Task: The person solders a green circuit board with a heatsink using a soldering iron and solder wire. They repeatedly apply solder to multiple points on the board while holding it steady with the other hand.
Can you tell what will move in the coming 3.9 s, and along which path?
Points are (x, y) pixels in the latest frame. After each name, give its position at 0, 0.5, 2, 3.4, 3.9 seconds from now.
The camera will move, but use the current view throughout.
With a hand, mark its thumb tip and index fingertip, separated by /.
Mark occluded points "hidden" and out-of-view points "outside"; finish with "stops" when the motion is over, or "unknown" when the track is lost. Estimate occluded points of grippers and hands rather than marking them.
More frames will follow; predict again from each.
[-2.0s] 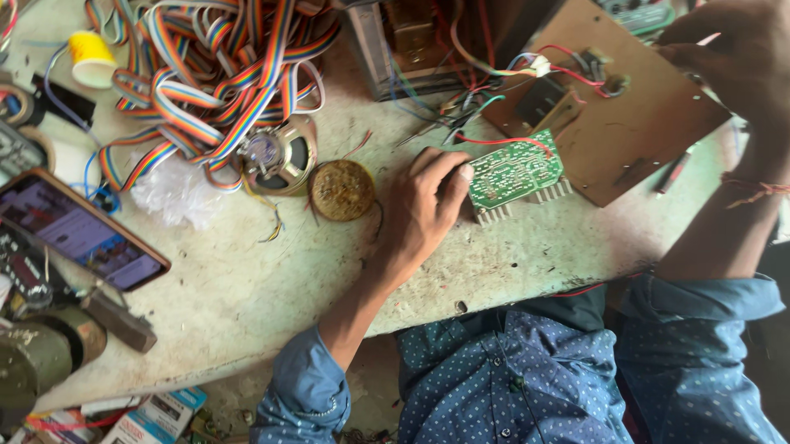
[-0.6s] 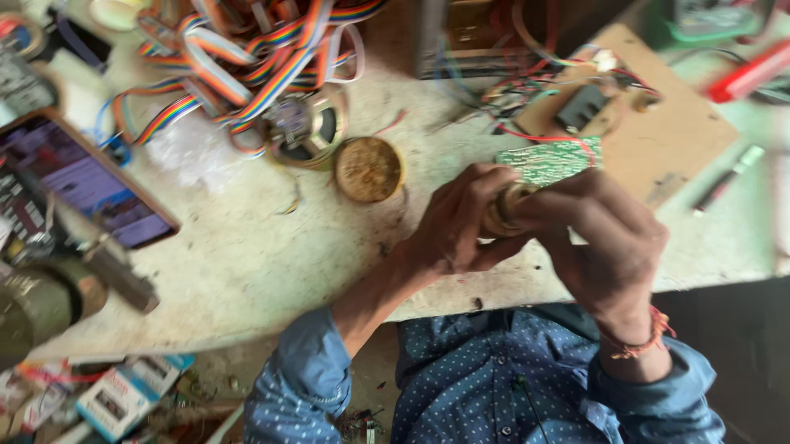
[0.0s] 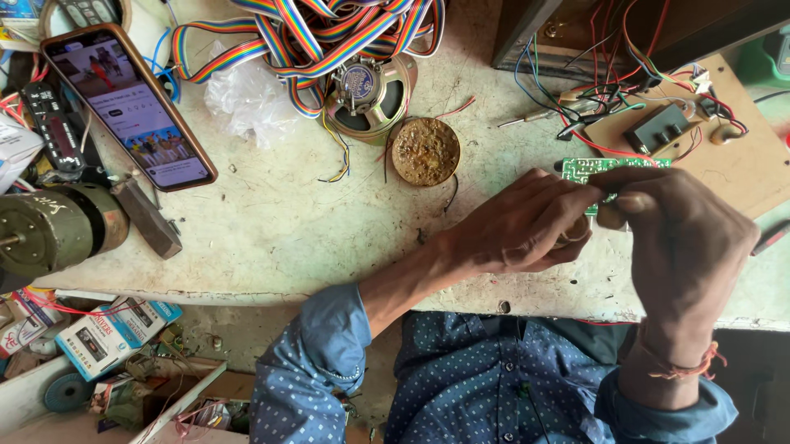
small flux bottle: (571, 229) (480, 147) (547, 188) (540, 165) (542, 175)
small yellowish bottle cap: (610, 215) (543, 136) (458, 115) stops
translucent yellow screwdriver: (546, 113) (546, 113) (600, 105) (693, 230) (685, 225)
left hand: (583, 236)/(594, 190) (520, 141)/(483, 117) (560, 187)/(558, 169) (560, 177)/(558, 134) (555, 182)/(557, 141)
right hand: (629, 180)/(617, 181) (543, 119)/(554, 117) (653, 82)/(643, 74) (639, 222)/(675, 190) (641, 222)/(667, 204)

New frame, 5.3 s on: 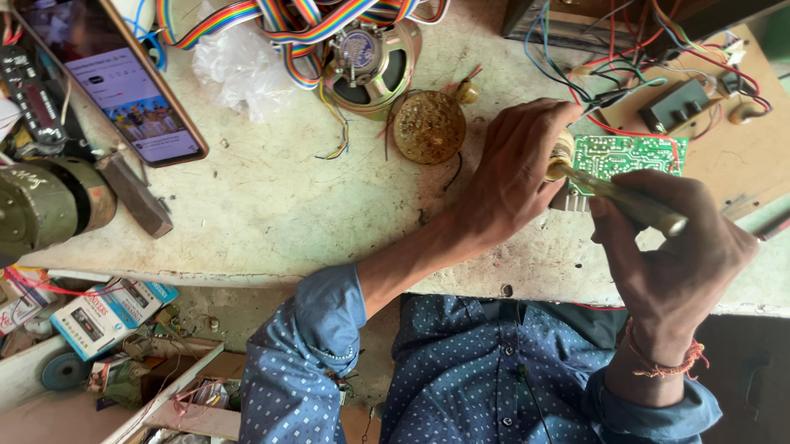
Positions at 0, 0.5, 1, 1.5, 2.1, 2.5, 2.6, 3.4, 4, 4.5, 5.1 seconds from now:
small flux bottle: (559, 157) (549, 147) (544, 139) (543, 139) (540, 139) (542, 139) (542, 138) (544, 137) (542, 137) (543, 137) (549, 143)
translucent yellow screwdriver: (623, 200) (663, 197) (663, 212) (689, 192) (685, 185) (682, 182) (683, 183) (683, 176) (679, 177) (697, 183) (702, 185)
left hand: (568, 176)/(577, 106) (564, 165)/(569, 92) (568, 156)/(558, 82) (566, 152)/(553, 79) (565, 152)/(551, 80) (565, 152)/(552, 79) (565, 153)/(552, 79) (565, 151)/(552, 79) (565, 151)/(551, 78) (564, 152)/(553, 79) (568, 157)/(561, 87)
right hand: (599, 188)/(629, 175) (643, 184)/(665, 184) (651, 213)/(683, 200) (677, 192)/(700, 186) (666, 184)/(691, 180) (666, 183)/(690, 179) (669, 181)/(693, 177) (668, 175)/(691, 173) (668, 185)/(694, 175) (685, 189)/(710, 179) (725, 186)/(707, 201)

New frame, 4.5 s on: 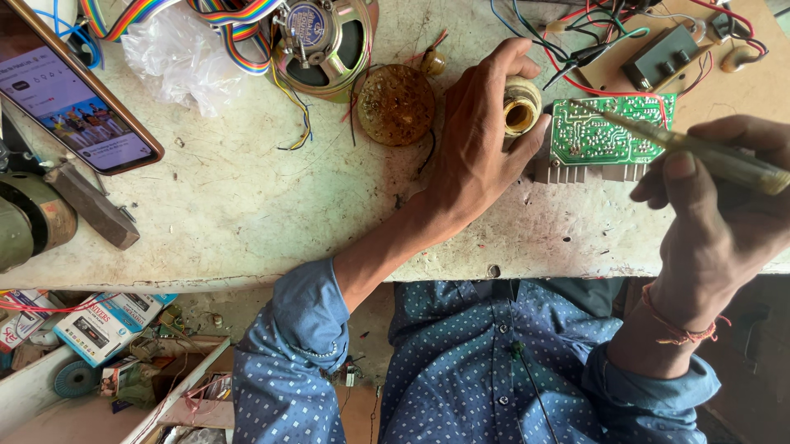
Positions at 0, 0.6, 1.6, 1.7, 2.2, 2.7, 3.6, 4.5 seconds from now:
green circuit board with heatsink: (611, 132) (611, 132) (611, 132) (611, 132) (611, 132) (611, 132) (621, 148) (619, 148)
small flux bottle: (521, 106) (528, 113) (519, 118) (521, 118) (518, 122) (513, 110) (479, 100) (479, 100)
left hand: (545, 121)/(523, 41) (548, 126)/(532, 49) (555, 129)/(533, 44) (556, 131)/(535, 45) (557, 134)/(541, 49) (553, 119)/(536, 40) (582, 187)/(565, 113) (584, 181)/(572, 102)
right hand: (674, 154)/(703, 139) (720, 145)/(702, 163) outside outside outside outside outside outside

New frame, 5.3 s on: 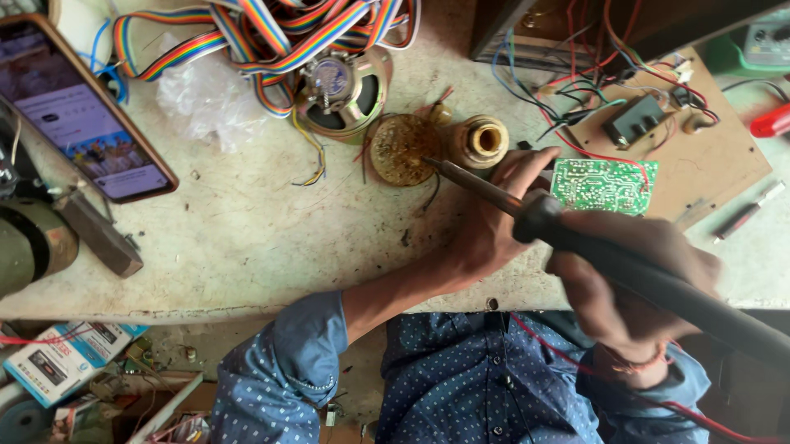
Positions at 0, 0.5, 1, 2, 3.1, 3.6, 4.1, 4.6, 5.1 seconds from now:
black soldering iron: (538, 218) (463, 180) (461, 182) (464, 187) (731, 203) (718, 246) (722, 237) (717, 232) (691, 238)
left hand: (551, 208)/(554, 148) (551, 204)/(557, 148) (552, 198)/(557, 145) (558, 200)/(556, 142) (566, 207)/(552, 141) (576, 212)/(566, 144) stops
right hand: (584, 239)/(595, 214) (489, 198)/(502, 172) (486, 202)/(497, 175) (490, 206)/(501, 178) (731, 232)/(715, 221) (789, 279)/(741, 264) (789, 263)/(748, 249) (787, 258)/(739, 244) (744, 272)/(722, 254)

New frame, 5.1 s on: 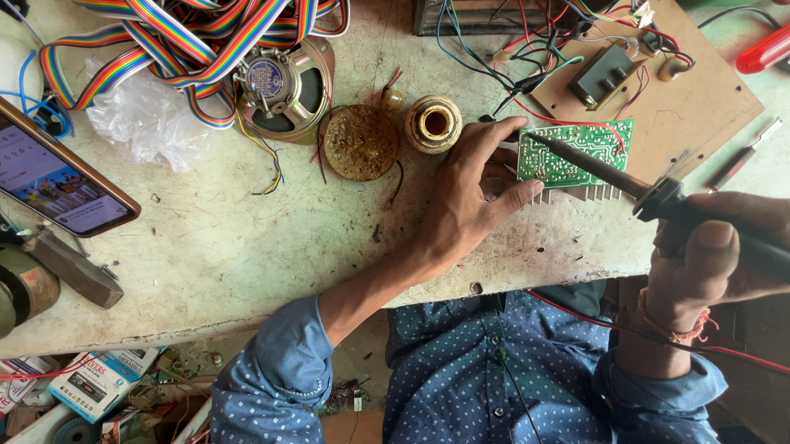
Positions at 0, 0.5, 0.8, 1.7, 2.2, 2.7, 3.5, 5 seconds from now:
black soldering iron: (660, 200) (648, 213) (645, 212) (636, 216) (638, 220) (632, 224) (644, 223) (673, 182)
right hand: (725, 227)/(705, 210) (683, 249)/(691, 223) (685, 250)/(692, 221) (657, 243)/(666, 223) (666, 253)/(675, 223) (648, 249)/(654, 228) (666, 259)/(676, 233) (746, 200)/(706, 193)

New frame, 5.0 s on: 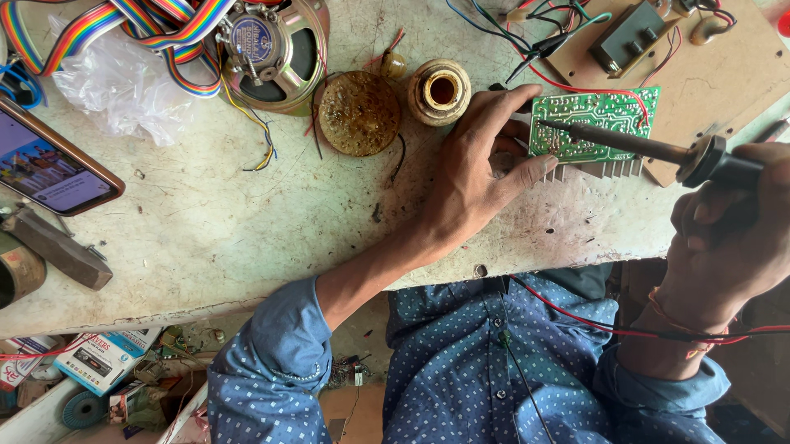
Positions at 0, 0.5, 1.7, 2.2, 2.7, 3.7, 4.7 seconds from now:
black soldering iron: (702, 162) (703, 148) (707, 149) (721, 113) (723, 119) (716, 121) (714, 122)
right hand: (785, 182)/(738, 175) (788, 158)/(736, 165) outside/(737, 168) (763, 138)/(759, 115) (753, 155)/(750, 173) outside/(747, 142) outside/(745, 142)

